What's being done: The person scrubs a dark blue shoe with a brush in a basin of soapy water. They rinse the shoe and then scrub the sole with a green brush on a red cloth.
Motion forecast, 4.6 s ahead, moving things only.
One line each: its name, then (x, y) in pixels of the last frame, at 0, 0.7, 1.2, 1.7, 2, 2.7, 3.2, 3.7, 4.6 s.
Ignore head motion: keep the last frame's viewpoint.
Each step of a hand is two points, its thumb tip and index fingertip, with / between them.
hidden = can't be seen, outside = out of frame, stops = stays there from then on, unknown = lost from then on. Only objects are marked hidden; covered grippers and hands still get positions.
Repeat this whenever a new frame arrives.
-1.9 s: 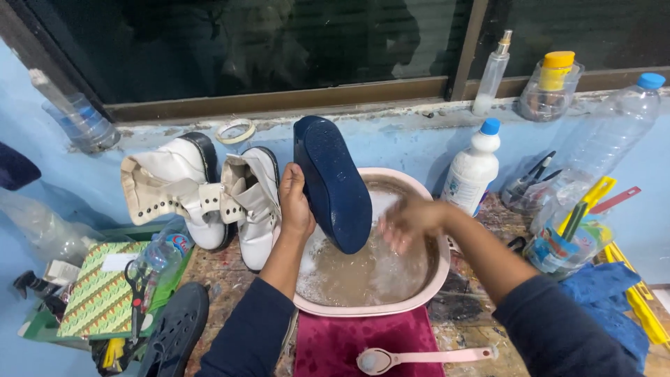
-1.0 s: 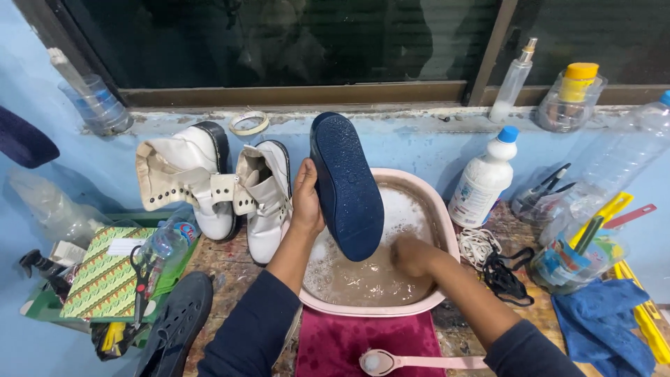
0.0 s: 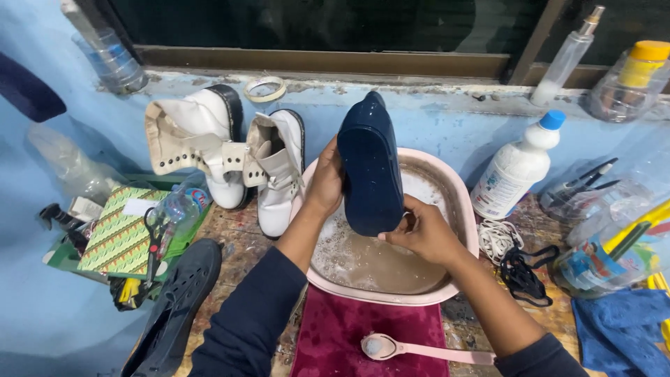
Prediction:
dark blue shoe: (371, 168) (376, 162) (372, 160) (372, 160) (367, 158) (369, 148) (358, 141) stops
pink long-handled brush: (423, 351) (423, 351) (423, 351) (423, 351) (423, 351) (423, 351) (422, 353) (458, 257) (447, 244)
left hand: (344, 138)/(361, 139) (359, 160)/(364, 129) (363, 159)/(366, 134) (371, 157)/(365, 133) (364, 153)/(360, 128) (387, 170)/(355, 126) (377, 168)/(347, 128) stops
right hand: (382, 240)/(386, 219) (383, 234)/(389, 218) (384, 237)/(395, 220) (406, 108)/(397, 126) (421, 142)/(414, 141) (377, 210)/(389, 188) (441, 363)/(441, 347) (483, 274)/(498, 269) (467, 250)/(464, 242)

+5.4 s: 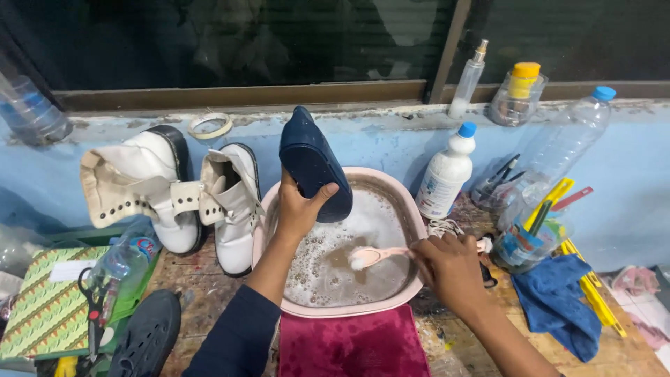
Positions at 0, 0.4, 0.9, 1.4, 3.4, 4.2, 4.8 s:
dark blue shoe: (314, 164) (313, 164) (314, 163) (313, 167) (313, 186) (325, 182) (322, 182)
pink long-handled brush: (408, 251) (421, 243) (625, 198) (575, 192) (602, 163) (371, 182) (381, 183)
left hand: (334, 183)/(299, 151) (331, 181)/(293, 147) (334, 184)/(301, 151) (331, 188)/(304, 156) (308, 186)/(327, 163) (322, 174)/(305, 152) (322, 167)/(303, 146)
right hand: (412, 253)/(414, 254) (430, 249)/(424, 243) (656, 199)/(651, 207) (574, 211)/(572, 214) (605, 163)/(609, 173) (395, 200)/(382, 193) (401, 195)/(389, 192)

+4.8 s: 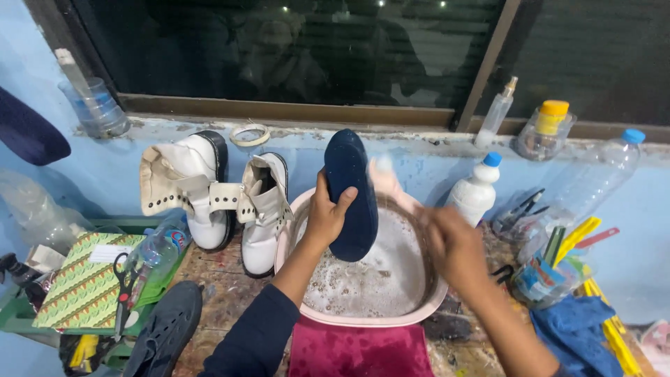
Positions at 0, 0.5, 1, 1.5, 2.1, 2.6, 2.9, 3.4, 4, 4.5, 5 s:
dark blue shoe: (352, 196) (351, 191) (347, 199) (353, 205) (348, 209) (356, 215) (350, 213) (355, 220) (351, 236) (352, 246) (351, 243)
pink long-handled brush: (408, 202) (411, 197) (406, 231) (383, 205) (385, 221) (383, 175) (377, 193) (401, 204) (413, 211) (424, 215) (424, 203)
left hand: (354, 182)/(336, 161) (352, 183)/(331, 156) (349, 180)/(328, 174) (341, 168)/(343, 178) (333, 171)/(332, 185) (342, 173)/(336, 181) (339, 173)/(330, 181) (347, 175)/(344, 194) (360, 185)/(364, 206) (368, 190)/(367, 210) (367, 191)/(365, 206)
right hand: (426, 216)/(415, 212) (431, 212)/(421, 206) (419, 248)/(415, 234) (398, 220)/(391, 212) (399, 233)/(390, 225) (393, 199)/(385, 190) (392, 207)/(384, 201) (410, 227)/(402, 220) (434, 217)/(419, 212) (448, 215)/(431, 210) (440, 207)/(427, 206)

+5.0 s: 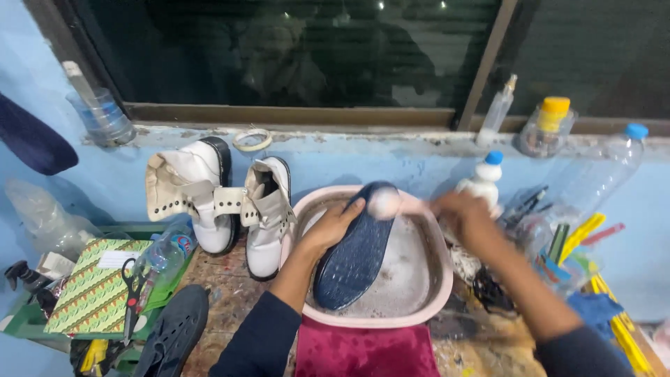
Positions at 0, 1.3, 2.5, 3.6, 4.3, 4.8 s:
dark blue shoe: (355, 248) (355, 239) (356, 239) (355, 237) (357, 226) (360, 223)
pink long-handled brush: (427, 207) (652, 246) (599, 235) hidden (408, 235) (406, 241)
left hand: (371, 196)/(369, 211) (356, 192)/(364, 205) (360, 194)/(362, 211) (358, 187)/(364, 205) (344, 182)/(346, 197) (339, 182)/(345, 196)
right hand: (443, 212)/(430, 211) (668, 246)/(669, 243) (589, 258)/(591, 262) unknown

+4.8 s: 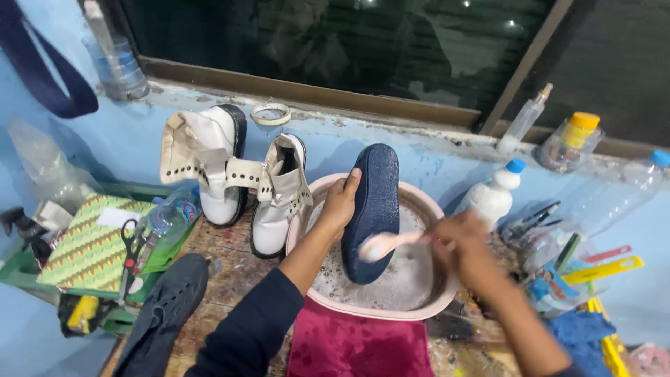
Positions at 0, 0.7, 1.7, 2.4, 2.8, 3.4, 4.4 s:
dark blue shoe: (372, 214) (385, 233) (415, 268) stops
pink long-handled brush: (419, 238) (422, 246) (458, 282) (459, 271) (411, 285) (431, 302) (457, 300)
left hand: (357, 169)/(359, 184) (394, 183)/(390, 198) (438, 223)/(418, 244) (435, 225)/(412, 249) stops
right hand: (427, 245)/(422, 244) (435, 250)/(435, 250) (463, 276)/(461, 273) (443, 278)/(442, 275) (408, 291)/(420, 288) (433, 306)/(458, 316) (444, 307)/(452, 304)

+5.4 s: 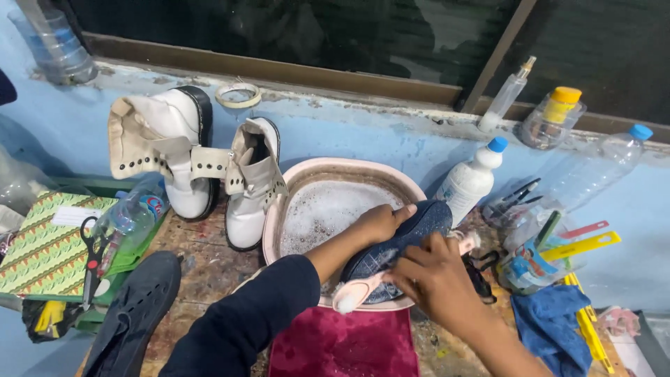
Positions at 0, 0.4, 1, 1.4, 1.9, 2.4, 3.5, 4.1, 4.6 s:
pink long-handled brush: (389, 274) (430, 235) (444, 224) (448, 229) (432, 250) (481, 217) (431, 250) (422, 296) (416, 316)
left hand: (417, 205)/(395, 224) (417, 207)/(394, 225) (413, 207)/(401, 216) (418, 208)/(398, 199) (418, 209)/(409, 206) (415, 206)/(403, 218) (413, 205)/(403, 213) (434, 226)/(418, 233) (426, 215)/(424, 224)
right hand: (396, 267)/(412, 276) (412, 249)/(428, 254) (429, 232)/(449, 232) (433, 233)/(454, 235) (426, 244)/(442, 253) (471, 221)/(485, 228) (419, 246)/(435, 258) (414, 295)/(443, 305) (410, 313)/(434, 324)

